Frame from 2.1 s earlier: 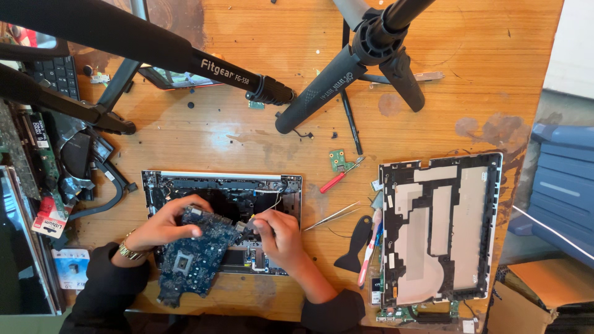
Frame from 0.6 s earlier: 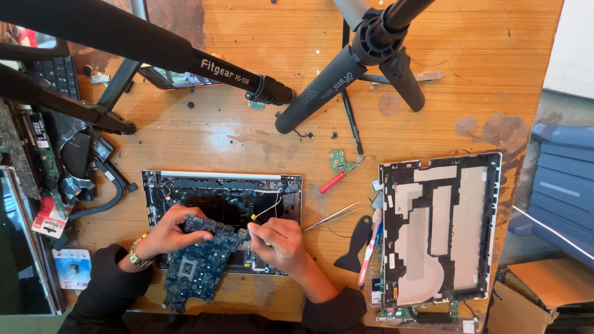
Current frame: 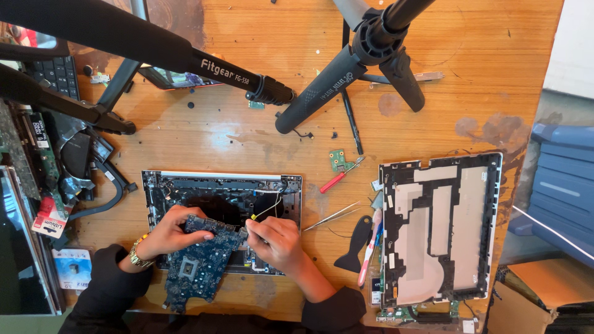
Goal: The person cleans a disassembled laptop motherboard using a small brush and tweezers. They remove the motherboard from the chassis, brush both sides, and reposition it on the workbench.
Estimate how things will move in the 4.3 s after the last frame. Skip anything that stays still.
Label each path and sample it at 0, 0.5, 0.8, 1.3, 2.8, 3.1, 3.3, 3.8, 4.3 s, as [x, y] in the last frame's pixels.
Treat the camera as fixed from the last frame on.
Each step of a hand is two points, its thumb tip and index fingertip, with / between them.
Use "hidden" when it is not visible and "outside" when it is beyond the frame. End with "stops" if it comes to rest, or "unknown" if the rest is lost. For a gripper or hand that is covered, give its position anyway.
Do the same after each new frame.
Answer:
blue laptop motherboard: [200, 260] [200, 260] [200, 260] [200, 261] [165, 317] [130, 304] [125, 292] [169, 243] [168, 221]
left hand: [210, 239]/[206, 231] [209, 239]/[206, 232] [209, 238]/[207, 230] [209, 239]/[207, 230] outside [179, 317]/[175, 312] [188, 311]/[183, 307] [205, 289]/[202, 281] [244, 245]/[244, 224]

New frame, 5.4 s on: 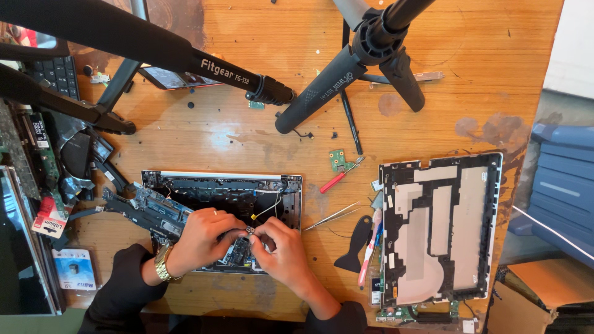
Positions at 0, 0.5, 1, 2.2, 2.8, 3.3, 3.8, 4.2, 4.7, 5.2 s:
blue laptop motherboard: [167, 218] [167, 218] [167, 219] [165, 217] [160, 223] [162, 255] [193, 243] [188, 228] [188, 220] [186, 220]
left hand: [244, 234]/[241, 230] [237, 236]/[237, 235] [236, 239]/[237, 238] [235, 242]/[236, 240] [219, 268]/[220, 253] [196, 311]/[197, 307] [246, 284]/[244, 274] [247, 262]/[243, 218] [251, 247]/[244, 201] [250, 249]/[241, 204]
right hand: [251, 239]/[256, 238] [252, 242]/[255, 241] [250, 246]/[255, 242] [259, 240]/[257, 228] [256, 239]/[252, 227] [246, 274]/[234, 248] [250, 255]/[243, 249] [253, 238]/[246, 228] [281, 240]/[285, 234] [266, 253]/[272, 242]

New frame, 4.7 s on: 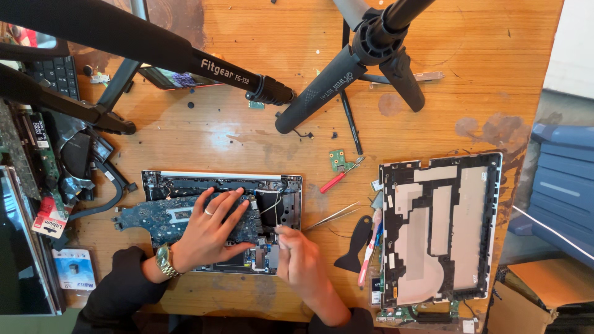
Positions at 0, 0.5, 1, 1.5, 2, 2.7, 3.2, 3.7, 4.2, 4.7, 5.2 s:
right hand: [281, 241]/[285, 235] [266, 253]/[272, 243] [284, 261]/[271, 241] [272, 247]/[268, 230] [269, 243]/[264, 228] [267, 246]/[261, 232] [268, 245]/[261, 231] [268, 243]/[260, 229] [268, 245]/[257, 229] [272, 242]/[260, 227] [270, 251]/[265, 242]

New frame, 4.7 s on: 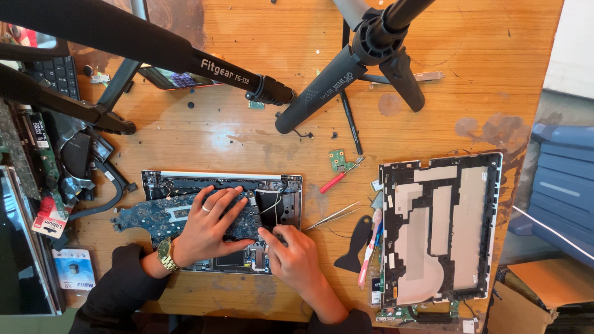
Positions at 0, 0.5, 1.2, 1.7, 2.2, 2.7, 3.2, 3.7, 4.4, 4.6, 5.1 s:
right hand: [272, 242]/[261, 227] [270, 251]/[266, 242] [270, 255]/[265, 246] [268, 252]/[263, 243] stops

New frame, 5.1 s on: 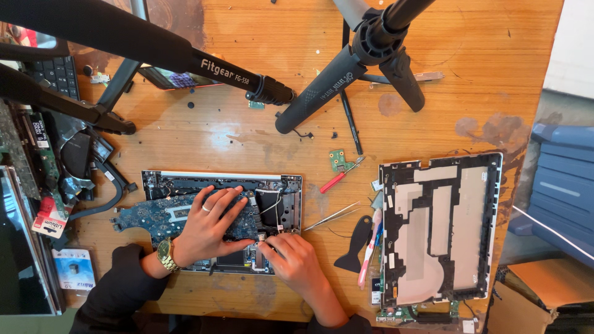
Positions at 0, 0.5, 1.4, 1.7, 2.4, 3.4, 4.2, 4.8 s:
blue laptop motherboard: [185, 219] [185, 219] [188, 233] [178, 280] [78, 301] [178, 244] [197, 240] [204, 237]
right hand: [267, 252]/[260, 242] [279, 243]/[274, 236] [267, 254]/[287, 242] [267, 254]/[286, 242] [253, 274]/[271, 252] [274, 271]/[269, 263] [268, 263]/[265, 250] [268, 262]/[263, 249]

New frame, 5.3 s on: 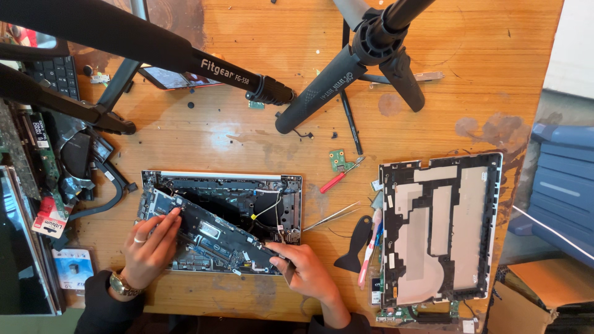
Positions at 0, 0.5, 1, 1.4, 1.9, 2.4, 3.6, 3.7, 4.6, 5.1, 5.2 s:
blue laptop motherboard: [206, 234] [206, 236] [190, 235] [181, 252] [189, 244] [186, 250] [189, 245] [189, 246] [190, 238] stops
small silver metal plate: hidden hidden hidden hidden hidden hidden [294, 241] [293, 240] [341, 240] [316, 253] [316, 253]
left hand: [169, 227]/[177, 217] [177, 234]/[173, 226] [212, 299]/[207, 289] [193, 267]/[203, 248] [203, 256]/[210, 247] [204, 261]/[211, 254] [204, 256]/[209, 246] [204, 257]/[209, 248] [198, 253]/[204, 236] [194, 250]/[200, 230] [194, 251]/[200, 231]
right hand: [269, 261]/[265, 246] [267, 262]/[264, 246] [272, 264]/[267, 250] [267, 271]/[263, 261] [267, 256]/[270, 253] [264, 257]/[272, 257] [303, 243]/[306, 238] [301, 243]/[304, 238] [346, 243]/[348, 235] [393, 271]/[395, 266] [391, 266]/[395, 266]

